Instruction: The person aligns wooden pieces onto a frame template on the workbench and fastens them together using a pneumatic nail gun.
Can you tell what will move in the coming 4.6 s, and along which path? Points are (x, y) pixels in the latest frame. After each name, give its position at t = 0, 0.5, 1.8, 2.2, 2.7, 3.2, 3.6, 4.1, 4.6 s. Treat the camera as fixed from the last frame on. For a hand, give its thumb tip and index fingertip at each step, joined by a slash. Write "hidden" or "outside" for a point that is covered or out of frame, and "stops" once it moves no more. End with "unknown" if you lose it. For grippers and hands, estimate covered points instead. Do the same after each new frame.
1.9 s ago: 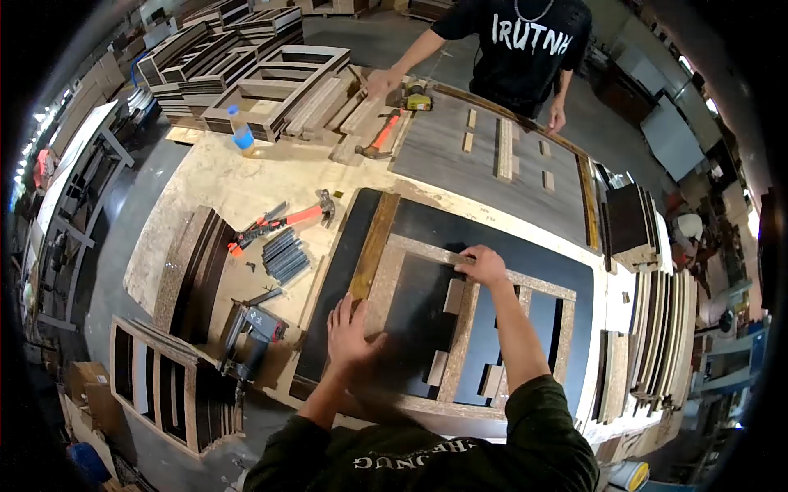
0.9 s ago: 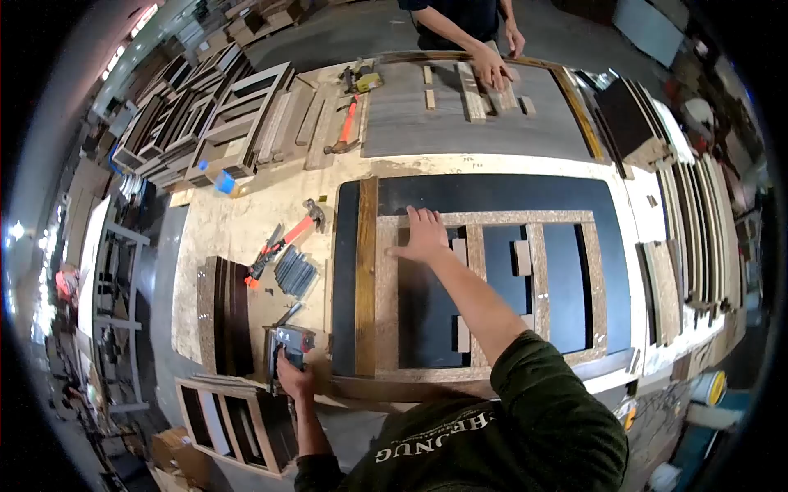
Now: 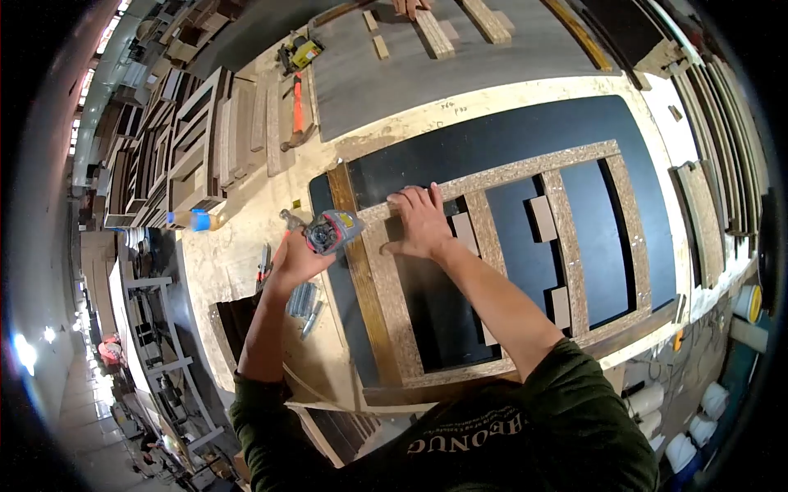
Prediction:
gray pneumatic nail gun: (329, 231) (335, 227) (346, 222) (360, 209) (450, 176) (450, 181) (461, 179) (465, 182) (470, 332)
left hand: (333, 254)/(328, 230) (336, 243)/(334, 229) (346, 241)/(342, 224) (363, 234)/(358, 209) (446, 199)/(436, 191) (446, 203)/(439, 193) (456, 202)/(448, 189) (461, 207)/(446, 199) (473, 347)/(456, 332)
right hand: (388, 251)/(395, 196) (389, 250)/(394, 195) (387, 250)/(395, 196) (437, 216)/(442, 165) (500, 204)/(503, 166) (501, 204)/(503, 166) (499, 206)/(503, 167) (500, 208)/(503, 167) (522, 197)/(530, 153)

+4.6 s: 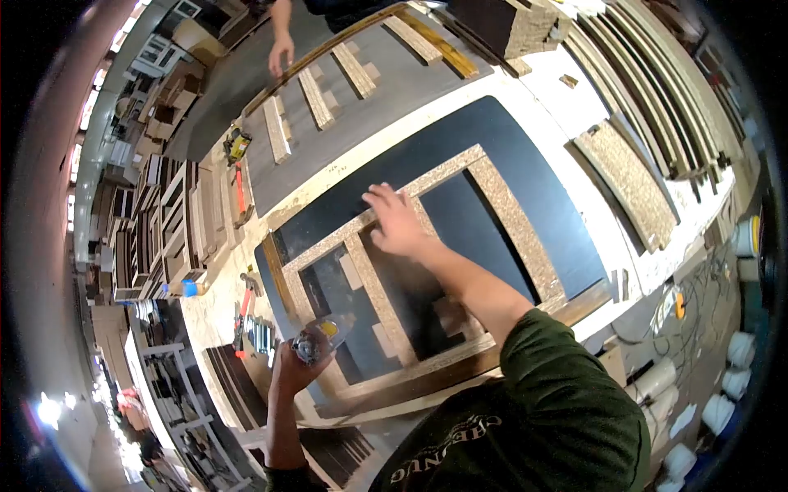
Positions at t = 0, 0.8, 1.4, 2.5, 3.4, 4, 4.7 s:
gray pneumatic nail gun: (318, 339) (363, 208) (374, 191) (382, 192) (398, 306) (422, 297) (427, 254)
left hand: (333, 352)/(322, 342) (368, 234)/(358, 221) (378, 212)/(373, 201) (385, 213)/(379, 202) (409, 324)/(394, 314) (430, 323)/(422, 290) (445, 270)/(431, 258)
right hand: (375, 232)/(370, 195) (433, 196)/(419, 172) (426, 202)/(417, 177) (425, 201)/(419, 176) (485, 179)/(496, 147) (484, 186)/(492, 152) (483, 189)/(483, 141)

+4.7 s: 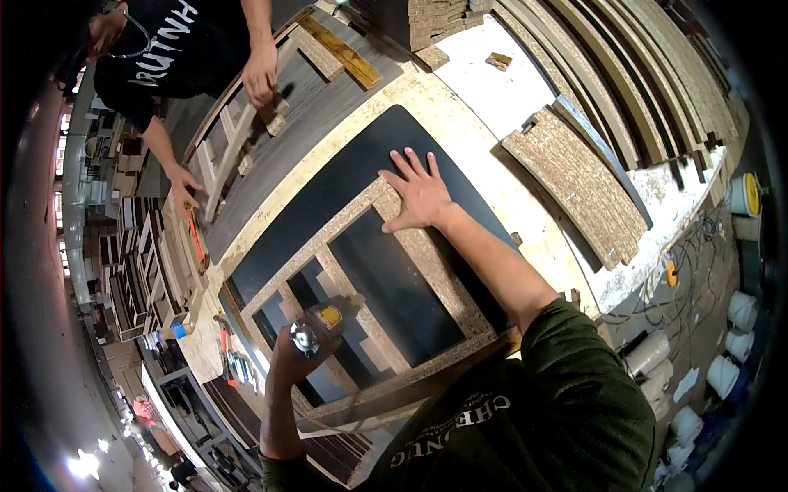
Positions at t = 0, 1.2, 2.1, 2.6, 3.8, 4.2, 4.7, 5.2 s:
gray pneumatic nail gun: (316, 330) (338, 207) (349, 195) (309, 347) (282, 420) stops
particleboard ladder frame: (359, 310) (359, 310) (359, 310) (359, 310) (335, 306) (254, 274) (280, 254) (333, 306)
left hand: (337, 340)/(326, 327) (346, 215)/(338, 204) (360, 208)/(351, 199) (325, 356)/(314, 338) (281, 387)/(273, 388) (218, 399)/(203, 409) (224, 362)/(213, 357) (270, 409)/(268, 392)
right hand: (389, 229)/(386, 170) (386, 226)/(389, 171) (386, 226)/(390, 171) (386, 229)/(391, 168) (419, 264)/(428, 244) (415, 181)/(453, 136) (408, 157)/(429, 129) (468, 278)/(469, 253)

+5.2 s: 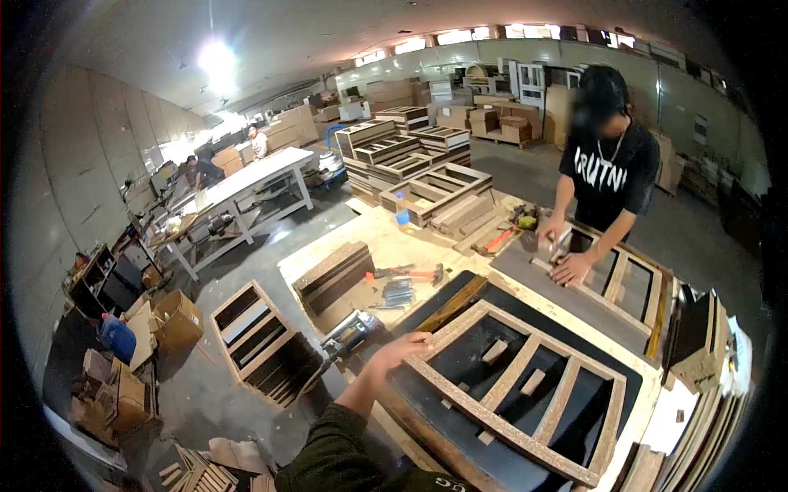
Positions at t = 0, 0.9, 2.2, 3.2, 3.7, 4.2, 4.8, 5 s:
particleboard ladder frame: (523, 387) (514, 392) (499, 392) (501, 399) (505, 395) (505, 393) (494, 393) (494, 393)
left hand: (432, 348)/(431, 339) (428, 372)/(418, 358) (409, 376)/(401, 349) (416, 373)/(415, 342) (416, 374)/(416, 342) (418, 370)/(418, 339) (359, 336)/(361, 321) (350, 337)/(354, 327)
right hand: (594, 461)/(592, 458) (555, 473)/(565, 477) (537, 472)/(547, 485) (542, 475)/(544, 482) (534, 475)/(544, 476) (535, 471)/(550, 474) (467, 448)/(497, 448) (402, 396)/(426, 377)

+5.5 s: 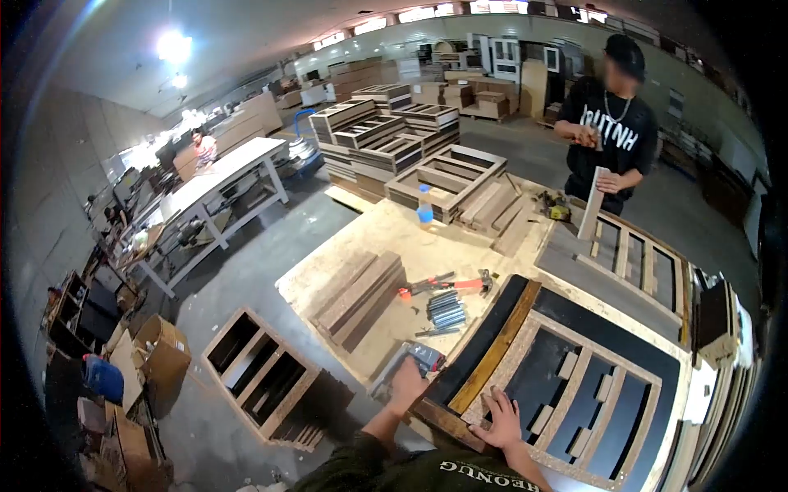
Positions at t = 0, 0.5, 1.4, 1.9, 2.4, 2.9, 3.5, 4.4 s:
gray pneumatic nail gun: (410, 367) (401, 374) (420, 405) (424, 409) (427, 412) (392, 410) (470, 430) (469, 428)
left hand: (425, 377)/(412, 363) (428, 390)/(432, 384) (451, 407)/(460, 390) (459, 413)/(461, 398) (458, 416)/(461, 399) (420, 432)/(426, 410) (519, 453)/(522, 438) (519, 451)/(521, 433)
right hand: (471, 428)/(485, 395) (485, 431)/(499, 393) (485, 428)/(503, 392) (483, 429)/(502, 393) (484, 429)/(502, 394) (483, 433)/(501, 395) (628, 448)/(650, 430) (632, 449)/(646, 435)

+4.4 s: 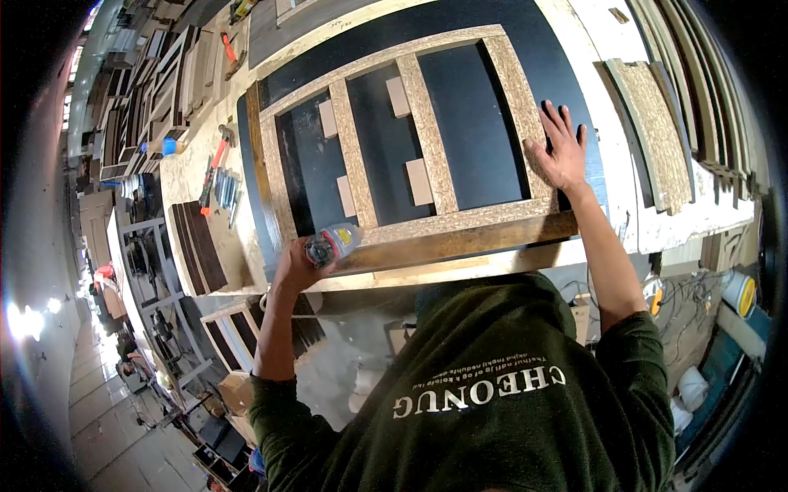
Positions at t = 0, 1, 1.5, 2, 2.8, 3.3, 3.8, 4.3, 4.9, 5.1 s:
gray pneumatic nail gun: (331, 245) (343, 242) (397, 239) (414, 228) (422, 224) (423, 221) (479, 213) (519, 194) (524, 196) (531, 192)
left hand: (332, 261)/(318, 243) (341, 260)/(324, 235) (396, 254)/(381, 227) (422, 251)/(410, 225) (423, 244)/(415, 221) (422, 240)/(415, 222) (478, 238)/(474, 220) (514, 222)/(512, 195) (521, 220)/(517, 196) (529, 219)/(527, 194)

